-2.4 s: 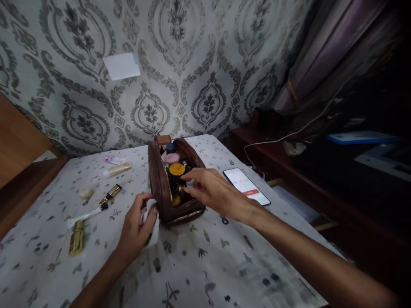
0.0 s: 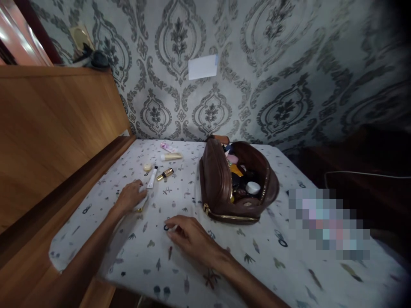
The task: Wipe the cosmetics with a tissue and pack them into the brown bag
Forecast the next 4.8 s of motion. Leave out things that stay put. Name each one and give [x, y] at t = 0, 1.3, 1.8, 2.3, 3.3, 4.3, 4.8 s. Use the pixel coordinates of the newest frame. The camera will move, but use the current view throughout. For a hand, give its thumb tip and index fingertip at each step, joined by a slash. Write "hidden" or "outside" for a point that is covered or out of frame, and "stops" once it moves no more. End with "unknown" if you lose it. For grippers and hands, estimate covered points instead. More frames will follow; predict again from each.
white tissue: [143, 197] [180, 223] [180, 217] [188, 222] [238, 233] [235, 243] [236, 236]
shiny all-gold cosmetic bottle: [140, 208] [185, 223] [195, 211] [215, 211] [292, 183] [245, 193] [245, 196]
left hand: [145, 190]/[144, 187] [190, 205]/[189, 208] [190, 205]/[190, 198] [201, 192]/[210, 204] [238, 227]/[250, 209] [235, 227]/[247, 212] [234, 221]/[244, 207]
right hand: [169, 234]/[164, 226] [185, 222]/[181, 216] [191, 213]/[190, 206] [222, 213]/[220, 205] [293, 175]/[275, 174] [248, 200]/[243, 194] [265, 191]/[262, 193]

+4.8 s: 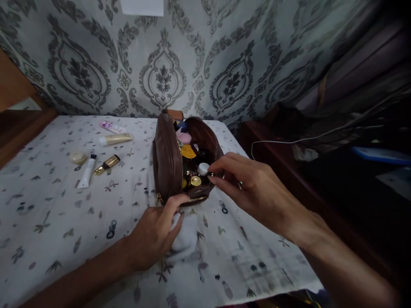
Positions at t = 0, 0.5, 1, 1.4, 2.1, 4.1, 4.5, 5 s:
white tissue: [184, 234] [163, 235] [84, 161] [100, 176] [145, 219] hidden [138, 239] [138, 244]
gold and black dropper bottle: [107, 164] [107, 164] [107, 164] [114, 173] [134, 201] [138, 223] [143, 217] [140, 217]
left hand: [182, 215]/[193, 195] [165, 210]/[174, 203] [79, 145]/[87, 144] [116, 165]/[120, 156] [140, 186]/[134, 197] unknown
right hand: [213, 176]/[210, 178] [198, 217]/[195, 227] [140, 231]/[135, 235] [123, 229]/[127, 225] [131, 231]/[136, 224] [141, 224]/[149, 202] [132, 230]/[149, 212] [130, 234]/[141, 218]

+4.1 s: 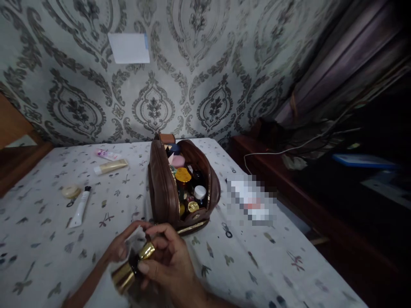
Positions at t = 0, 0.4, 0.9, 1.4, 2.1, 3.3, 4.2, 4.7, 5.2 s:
white tissue: hidden [134, 287] [135, 293] [115, 269] [106, 254] [118, 251] [99, 268] [102, 262] [105, 254]
gold and black dropper bottle: [134, 266] [141, 258] [138, 261] [133, 264] [115, 252] [114, 229] [123, 248] [117, 252] [117, 248]
right hand: [136, 271]/[145, 238] [126, 277]/[146, 250] [124, 284]/[137, 259] [133, 280]/[146, 253] [108, 275]/[122, 251] [121, 261]/[132, 236] [126, 256]/[127, 246] [105, 278]/[118, 259] [114, 269]/[114, 263]

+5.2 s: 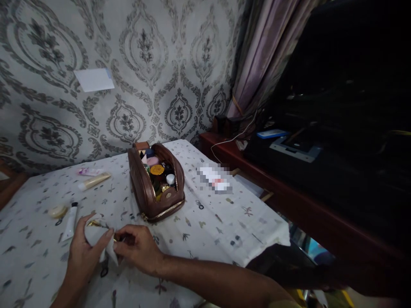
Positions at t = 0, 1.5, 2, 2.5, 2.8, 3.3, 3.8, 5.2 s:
white tissue: [101, 240] [113, 250] [129, 251] [129, 246] [131, 246] [130, 246] [126, 246] [133, 201]
gold and black dropper bottle: [110, 234] [120, 244] [166, 172] [163, 171] [165, 176] [163, 171] stops
left hand: [112, 227]/[97, 218] [126, 242]/[125, 231] [132, 246]/[138, 238] [129, 240]/[138, 238] [131, 240]/[140, 235] [132, 239]/[139, 235] [136, 241]/[140, 238] [136, 198]/[141, 186]
right hand: [111, 246]/[110, 244] [113, 239]/[111, 236] [166, 164]/[166, 161] [160, 165]/[160, 165] [159, 170]/[158, 170] [163, 165]/[158, 165] [126, 245]/[134, 251] [160, 182]/[151, 171]

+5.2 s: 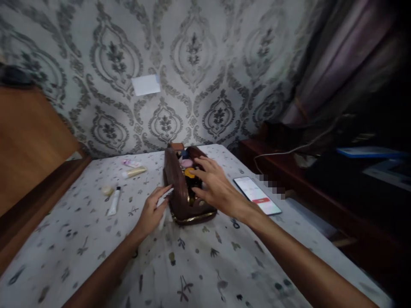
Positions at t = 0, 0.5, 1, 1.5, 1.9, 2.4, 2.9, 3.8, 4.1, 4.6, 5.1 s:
white tissue: [164, 200] [150, 218] [129, 210] [107, 194] [107, 188] [116, 189] [123, 189] [138, 220] [137, 235] [151, 229] [145, 241]
beige tube with white cap: [134, 172] [134, 172] [134, 172] [134, 172] [134, 172] [136, 171] [136, 181] [142, 202] [146, 213] [151, 210] [149, 221]
left hand: [167, 198]/[173, 187] [146, 207]/[152, 202] [124, 199]/[129, 195] [108, 191]/[110, 186] [105, 188]/[111, 180] [135, 176]/[134, 171] [133, 177]/[131, 175] [144, 201]/[145, 197] [138, 206]/[144, 210] [157, 228]/[158, 206] [137, 217]/[142, 208]

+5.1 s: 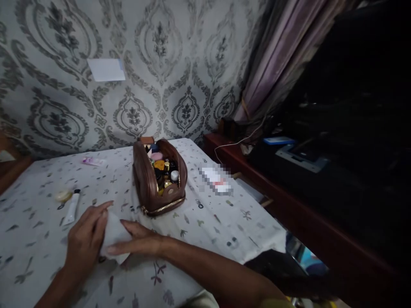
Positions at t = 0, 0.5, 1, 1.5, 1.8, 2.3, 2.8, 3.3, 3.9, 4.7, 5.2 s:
white tissue: [116, 237] [107, 207] [104, 209] [125, 228] [110, 223] [100, 218] [106, 218] [126, 229] [108, 212] [108, 204] [89, 225]
beige tube with white cap: [119, 216] [116, 230] [110, 230] [112, 217] [111, 239] [109, 242] [111, 239] [112, 237] [112, 234] [118, 225] [108, 240]
left hand: [105, 214]/[111, 204] [99, 210]/[100, 199] [91, 207]/[91, 211] [121, 228]/[121, 232] [99, 215]/[93, 219] [86, 210]/[89, 202] [96, 214]/[99, 199] [127, 233]/[130, 206] [103, 211]/[104, 195] [115, 217]/[104, 193] [79, 210]/[89, 209]
right hand: [107, 251]/[103, 239] [117, 231]/[113, 218] [117, 238]/[111, 223] [120, 218]/[113, 224] [110, 235]/[110, 234] [116, 235]/[104, 228] [117, 231]/[96, 239] unknown

